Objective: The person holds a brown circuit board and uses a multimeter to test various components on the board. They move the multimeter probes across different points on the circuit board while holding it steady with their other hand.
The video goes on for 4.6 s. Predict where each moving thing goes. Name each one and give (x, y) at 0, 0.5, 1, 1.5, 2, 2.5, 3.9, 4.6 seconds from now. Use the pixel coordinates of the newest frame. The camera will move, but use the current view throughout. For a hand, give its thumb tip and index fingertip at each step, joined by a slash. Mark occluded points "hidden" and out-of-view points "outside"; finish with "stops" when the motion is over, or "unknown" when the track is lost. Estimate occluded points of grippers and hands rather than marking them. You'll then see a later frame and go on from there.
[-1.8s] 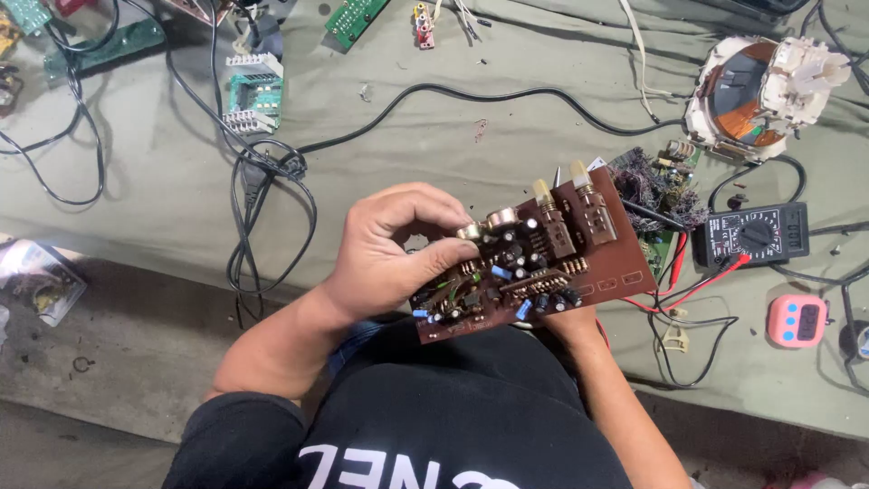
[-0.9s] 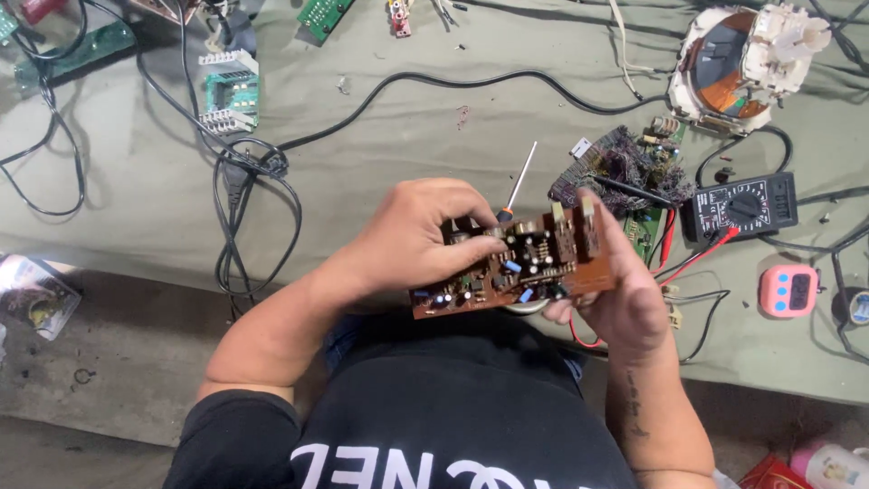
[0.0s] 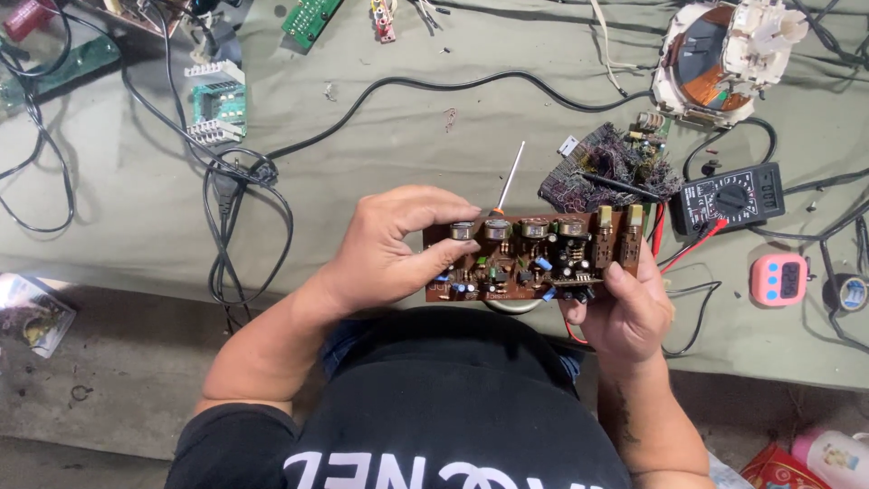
brown circuit board: (532, 257) (525, 252) (525, 246) (545, 236) (547, 238) (550, 239) (559, 229) (564, 227)
left hand: (473, 242)/(477, 221) (456, 208)/(473, 203) (452, 190)/(474, 190) (451, 215)/(468, 181) (449, 226)/(463, 203) (447, 234)/(463, 213) (471, 236)/(473, 236) (457, 225)/(457, 216)
right hand: (612, 265)/(607, 246) (607, 256)/(599, 198) (606, 254)/(597, 201) (618, 254)/(635, 194) (619, 255)/(641, 199) (623, 257)/(647, 196) (622, 263)/(658, 202) (624, 269)/(663, 204)

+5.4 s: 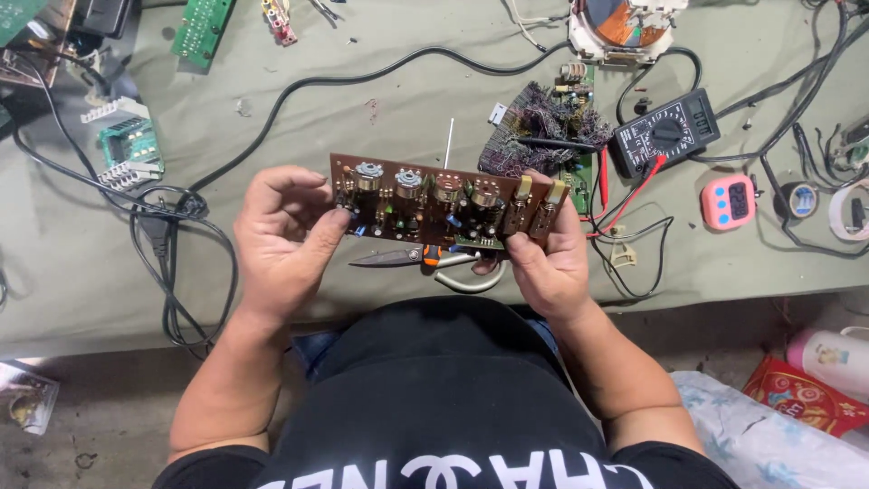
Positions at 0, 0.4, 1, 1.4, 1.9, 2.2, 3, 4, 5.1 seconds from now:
brown circuit board: (445, 205) (443, 204) (438, 207) (428, 225) (418, 220) (412, 210) (413, 219) (420, 220) (426, 241)
left hand: (342, 213)/(315, 181) (341, 216)/(318, 177) (363, 226)/(323, 168) (379, 248)/(342, 198) (355, 213)/(337, 189) (370, 226)/(345, 178) (377, 207)/(350, 169) (361, 218)/(338, 171) (373, 216)/(379, 199)
right hand: (508, 242)/(534, 175) (514, 223)/(515, 186) (491, 247)/(496, 228) (473, 256)/(485, 230) (461, 250)/(471, 214) (456, 256)/(460, 224) (472, 250)/(465, 236) (485, 255)/(473, 233) (497, 264)/(486, 247)

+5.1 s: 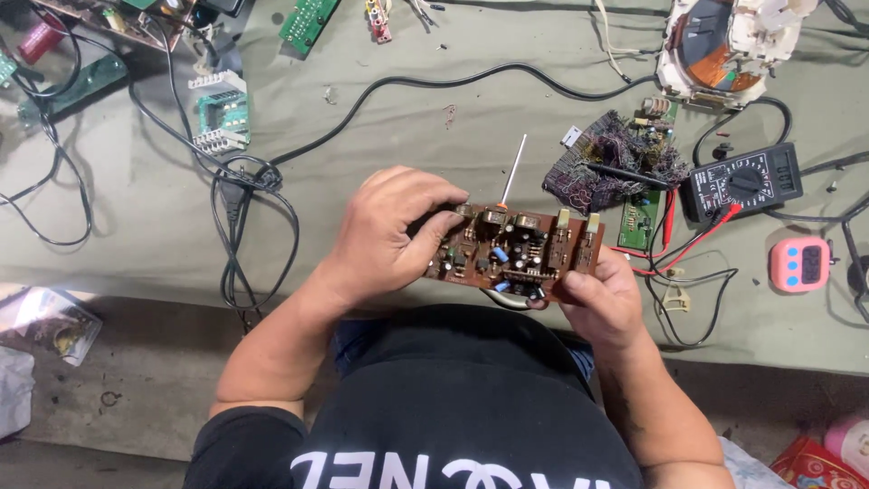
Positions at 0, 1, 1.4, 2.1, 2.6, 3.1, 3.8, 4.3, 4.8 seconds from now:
brown circuit board: (500, 247) (495, 246) (494, 247) (496, 251) (492, 251) (493, 244) (486, 229) (494, 229) (495, 217)
left hand: (457, 213)/(466, 199) (445, 206)/(462, 191) (449, 216)/(461, 195) (448, 218)/(462, 201) (448, 219)/(466, 202) (449, 221)/(462, 196) (446, 216)/(437, 148) (452, 217)/(437, 144) (448, 215)/(427, 174)
right hand: (564, 282)/(554, 263) (567, 266)/(550, 256) (570, 261)/(554, 252) (570, 273)/(554, 258) (573, 262)/(557, 257) (567, 265)/(552, 253) (530, 283)/(539, 292) (541, 276)/(538, 269) (548, 258)/(554, 230)

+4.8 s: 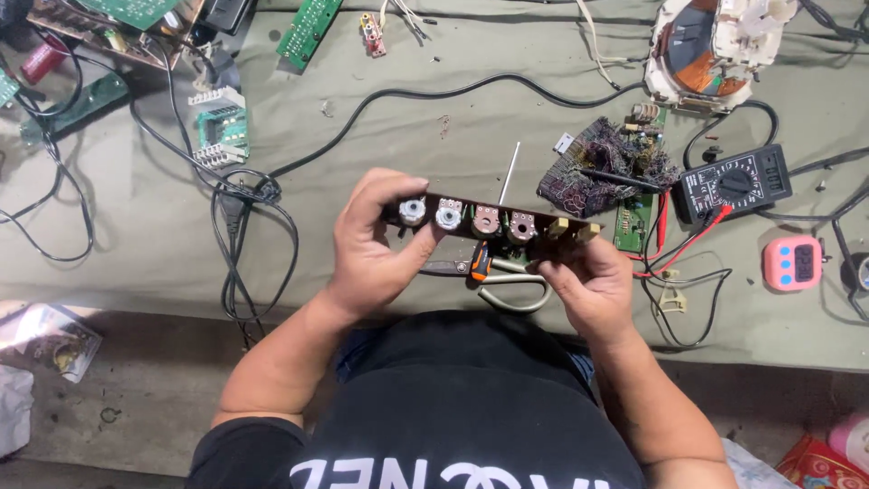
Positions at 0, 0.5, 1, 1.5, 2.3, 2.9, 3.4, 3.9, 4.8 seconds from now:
brown circuit board: (492, 224) (488, 224) (465, 215) (474, 227) (465, 207) (478, 220) (477, 233) (410, 201) (447, 192)
black multimeter probe: (623, 179) (623, 179) (623, 179) (623, 179) (623, 179) (623, 179) (623, 179) (623, 179) (674, 195)
left hand: (446, 223)/(425, 184) (436, 232)/(414, 218) (421, 251)/(402, 247) (422, 240)/(403, 228) (400, 192)/(380, 156) (434, 211)/(417, 179) (434, 214)/(423, 180) (394, 186)/(388, 157) (455, 207)/(453, 193)
right hand: (545, 263)/(551, 236) (569, 250)/(589, 204) (567, 249)/(578, 211) (553, 254)/(555, 225) (550, 260)/(553, 224) (553, 267)/(541, 239) (536, 279)/(536, 252) (554, 237)/(557, 204) (706, 207)/(711, 202)

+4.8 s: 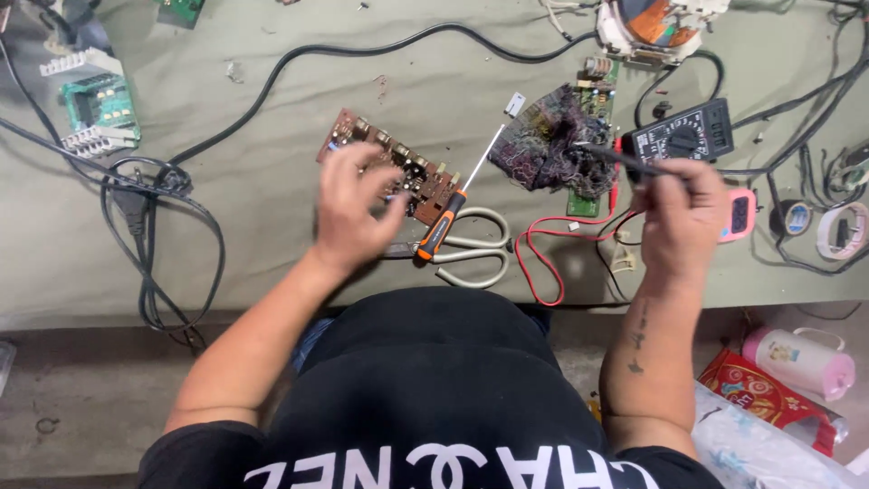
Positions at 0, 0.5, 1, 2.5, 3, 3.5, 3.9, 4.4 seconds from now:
black multimeter probe: (627, 162) (738, 270) outside hidden (726, 284) (743, 265) (813, 304) (806, 291)
left hand: (401, 190)/(397, 175) (525, 260)/(528, 250) (572, 235)/(570, 234) (545, 315)/(558, 286) (587, 220)/(587, 219) (545, 215)/(555, 199) (559, 189)/(564, 189) (565, 197)/(560, 183)

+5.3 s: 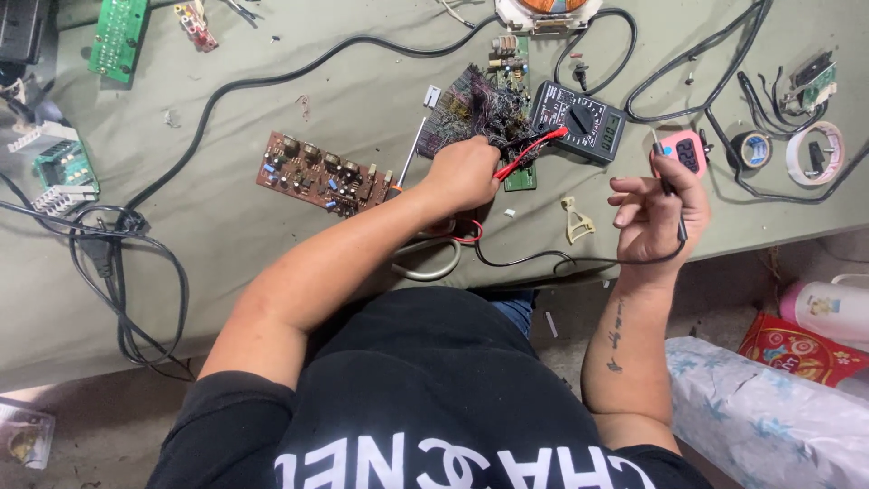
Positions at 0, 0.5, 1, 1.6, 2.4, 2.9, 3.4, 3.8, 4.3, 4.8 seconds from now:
black multimeter probe: (671, 194) (657, 195) (543, 200) (520, 189) (495, 167) (610, 221) (521, 199) (439, 189) (465, 164) (387, 201)
red multimeter probe: hidden hidden hidden (486, 172) (473, 166) (573, 200) (483, 231) (391, 222) (339, 205) (290, 200)
left hand: (490, 179)/(485, 173) (484, 173)/(490, 176) (490, 201)/(486, 196) (436, 153)/(442, 134) (394, 118)/(393, 101) (444, 156)/(446, 135) (436, 195)/(454, 180) (424, 231)/(413, 207) (360, 206)/(357, 199) (295, 191)/(294, 191)
right hand: (669, 196)/(659, 161) (656, 193)/(647, 162) (517, 200)/(519, 179) (509, 194)/(500, 181) (479, 168)/(477, 162) (559, 207)/(561, 195) (481, 240)/(501, 218) (399, 224)/(405, 193) (434, 143)/(418, 130) (368, 207)/(362, 181)

